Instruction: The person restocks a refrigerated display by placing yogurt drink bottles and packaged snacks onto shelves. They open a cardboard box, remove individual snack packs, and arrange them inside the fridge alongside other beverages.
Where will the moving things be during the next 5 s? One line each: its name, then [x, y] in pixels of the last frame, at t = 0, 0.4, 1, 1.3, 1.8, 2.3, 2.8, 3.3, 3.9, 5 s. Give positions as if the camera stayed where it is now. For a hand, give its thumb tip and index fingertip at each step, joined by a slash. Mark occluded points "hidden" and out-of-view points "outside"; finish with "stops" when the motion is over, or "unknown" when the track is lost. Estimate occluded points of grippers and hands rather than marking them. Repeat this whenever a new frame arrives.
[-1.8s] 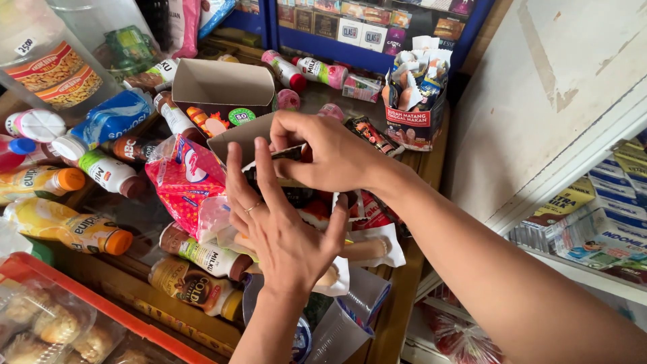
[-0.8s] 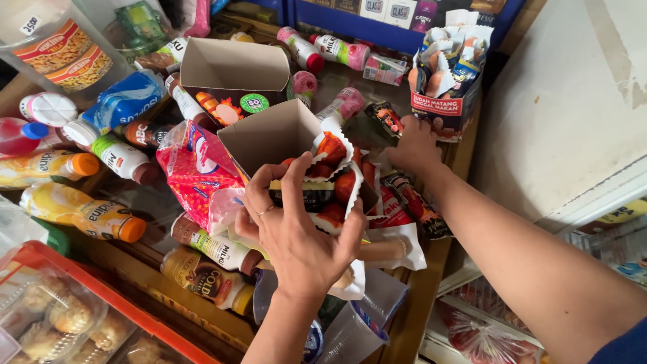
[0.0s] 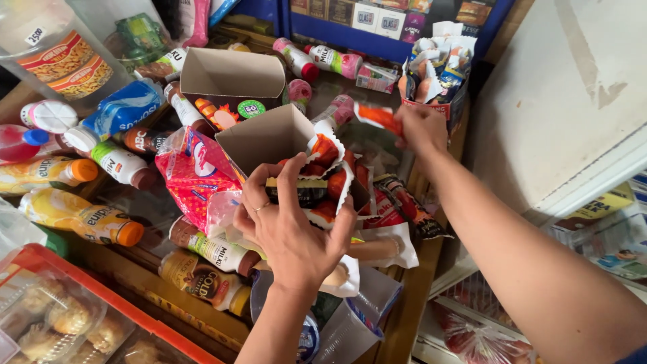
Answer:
black flame-print snack display box: [291, 172] [291, 181] [293, 189] [291, 190] [285, 185] [286, 177] [286, 184] [290, 186] [285, 191] [293, 196]
red sausage pack with white edges: [382, 118] [350, 82] [298, 170] [304, 152] stops
black and gold sausage pack: hidden hidden hidden hidden hidden hidden hidden [362, 59] [278, 91] [244, 173]
left hand: [349, 209]/[299, 157] [349, 215]/[301, 166] [349, 216]/[284, 156] [347, 221]/[298, 159] [349, 216]/[299, 160] [350, 212]/[299, 157] [347, 215]/[299, 160] [348, 216]/[295, 162] [340, 209]/[249, 161] [341, 211]/[205, 155]
right hand: [397, 112]/[398, 116] [411, 43]/[392, 59] [259, 142]/[299, 151] [293, 85]/[292, 113] [348, 161]/[350, 158] [335, 158]/[340, 152] [350, 146]/[370, 117] [370, 41]/outside [270, 93]/[310, 23] [231, 161]/[219, 97]

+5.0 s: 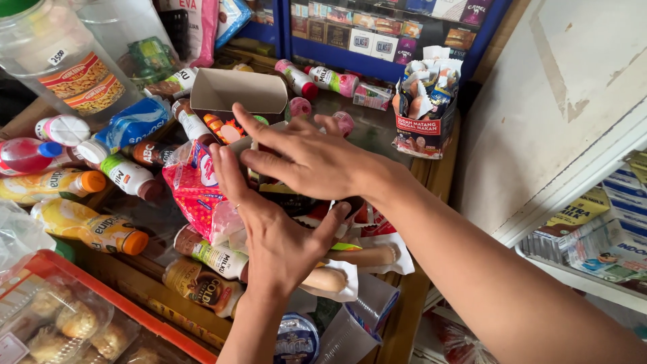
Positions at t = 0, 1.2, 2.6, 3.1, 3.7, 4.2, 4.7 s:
black flame-print snack display box: [298, 192] [311, 194] [303, 193] [302, 196] [296, 196] [299, 197] [305, 198]
red sausage pack with white edges: [309, 152] [309, 152] [309, 152] [309, 152] [301, 153] [297, 153] [282, 140]
black and gold sausage pack: [403, 218] [403, 218] [395, 117] [284, 103] [255, 148] [264, 141] [259, 133]
left hand: [341, 208]/[223, 154] [335, 182]/[259, 125] [325, 179]/[280, 174] [324, 181]/[288, 167] [312, 178]/[274, 150] [275, 170]/[264, 144] [281, 161]/[250, 142]
right hand: [244, 160]/[233, 106] [366, 150]/[366, 144] [393, 108]/[407, 79] [287, 93]/[305, 69] [253, 127]/[275, 127] [313, 155]/[294, 135] [292, 142]/[303, 139]

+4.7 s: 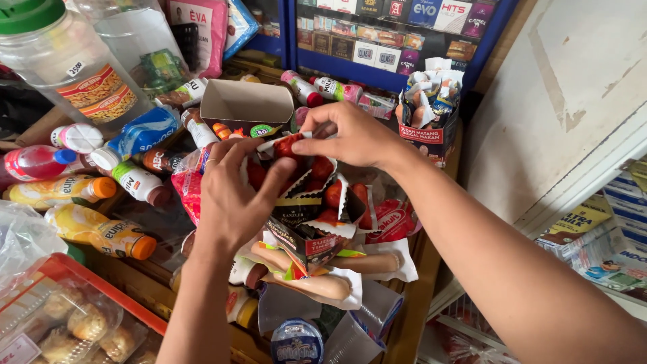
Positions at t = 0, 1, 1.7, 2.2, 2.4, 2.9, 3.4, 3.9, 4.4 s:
black flame-print snack display box: [308, 204] [313, 207] [312, 210] [311, 219] [308, 222] [304, 228] [311, 227] [311, 232] [311, 226]
black and gold sausage pack: [265, 142] [279, 153] stops
black and gold sausage pack: hidden [360, 195] [387, 144] [426, 169] [407, 185] [334, 182] [335, 184] [347, 203] [347, 203]
left hand: [286, 168]/[256, 150] [274, 153]/[261, 159] [287, 178]/[300, 175] [326, 195]/[303, 187] [322, 196]/[304, 191] [326, 192]/[309, 184] [325, 199]/[309, 190] [318, 200]/[308, 195] [313, 194]/[308, 186]
right hand: [297, 150]/[307, 147] [355, 223]/[368, 197] [451, 97]/[397, 118] [466, 159]/[443, 134] [429, 168]/[419, 151] [333, 184]/[336, 164] [337, 196]/[344, 156] [387, 177]/[365, 171] [358, 249]/[368, 200]

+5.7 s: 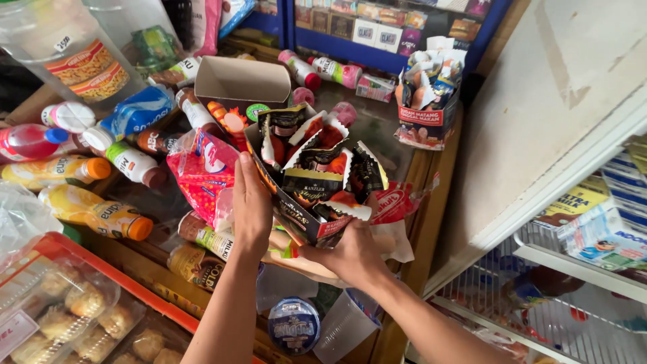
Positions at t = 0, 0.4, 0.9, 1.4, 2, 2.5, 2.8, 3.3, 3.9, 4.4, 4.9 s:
black flame-print snack display box: [311, 180] [346, 173] [472, 215] outside hidden outside outside outside outside outside outside
left hand: [245, 157]/[250, 151] [272, 139]/[293, 139] [377, 149]/[401, 154] unknown
right hand: [300, 252]/[321, 208] [322, 256]/[332, 215] [400, 311]/[420, 270] outside unknown

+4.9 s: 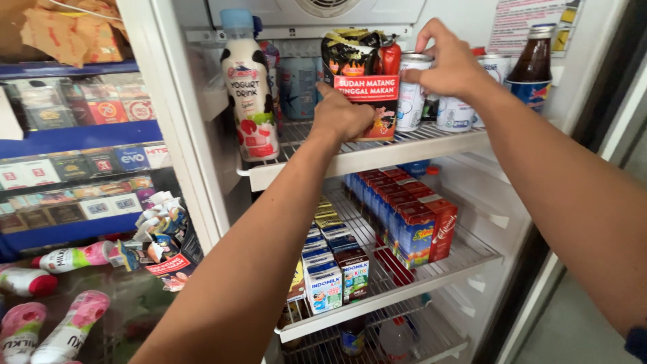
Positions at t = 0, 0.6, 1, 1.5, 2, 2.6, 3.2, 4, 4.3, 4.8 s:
black flame-print snack display box: [362, 91] [374, 90] [372, 90] [376, 90] [380, 90] [371, 88] [364, 89] [368, 94] [373, 94] [381, 89]
white Bear Brand milk can: [411, 93] [430, 98] [430, 98] [445, 97] [437, 99] [427, 101] [420, 101] [432, 92] stops
left hand: [371, 115]/[308, 88] [387, 117]/[334, 96] [387, 115]/[330, 86] [391, 119]/[376, 55] [385, 112]/[383, 83] [375, 112]/[376, 75] [380, 124]/[348, 63] [372, 133]/[349, 118] [384, 128]/[365, 120] [394, 120]/[371, 119]
right hand: [405, 79]/[422, 48] [433, 81]/[444, 56] [427, 96]/[449, 55] [443, 80]/[474, 60] [433, 95]/[464, 59] [424, 94]/[454, 59] [409, 111]/[439, 60] [439, 116]/[458, 98] [437, 125]/[436, 124] [411, 123]/[417, 108]

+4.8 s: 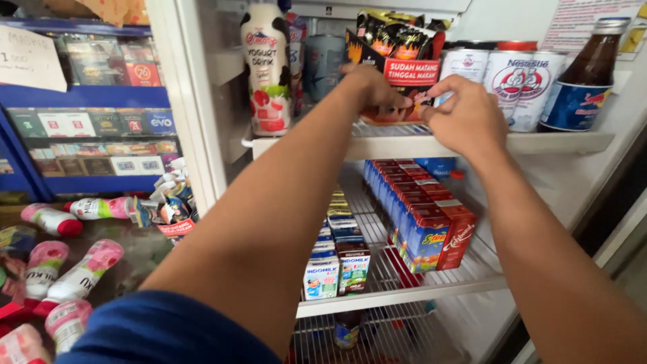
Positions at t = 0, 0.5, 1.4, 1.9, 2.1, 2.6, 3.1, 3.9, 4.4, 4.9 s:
black flame-print snack display box: [396, 73] [398, 72] [351, 92] [351, 92] [351, 92] hidden hidden hidden hidden hidden
dark snack box with blue and white sausage packs: [174, 202] [174, 202] [174, 202] [174, 202] [174, 202] [174, 202] [174, 202] [174, 202] [172, 201] [195, 203]
left hand: [409, 110]/[386, 107] [399, 108]/[383, 106] [375, 127]/[358, 102] [334, 216]/[335, 171] [321, 274]/[317, 230] outside outside outside [42, 246]/[27, 228] [146, 240]/[131, 225]
right hand: [423, 113]/[432, 97] [425, 109]/[428, 101] [425, 116]/[417, 120] [448, 129]/[438, 128] [433, 135]/[424, 133] [234, 319]/[223, 316] outside outside [104, 255]/[122, 211] [158, 236]/[201, 214]

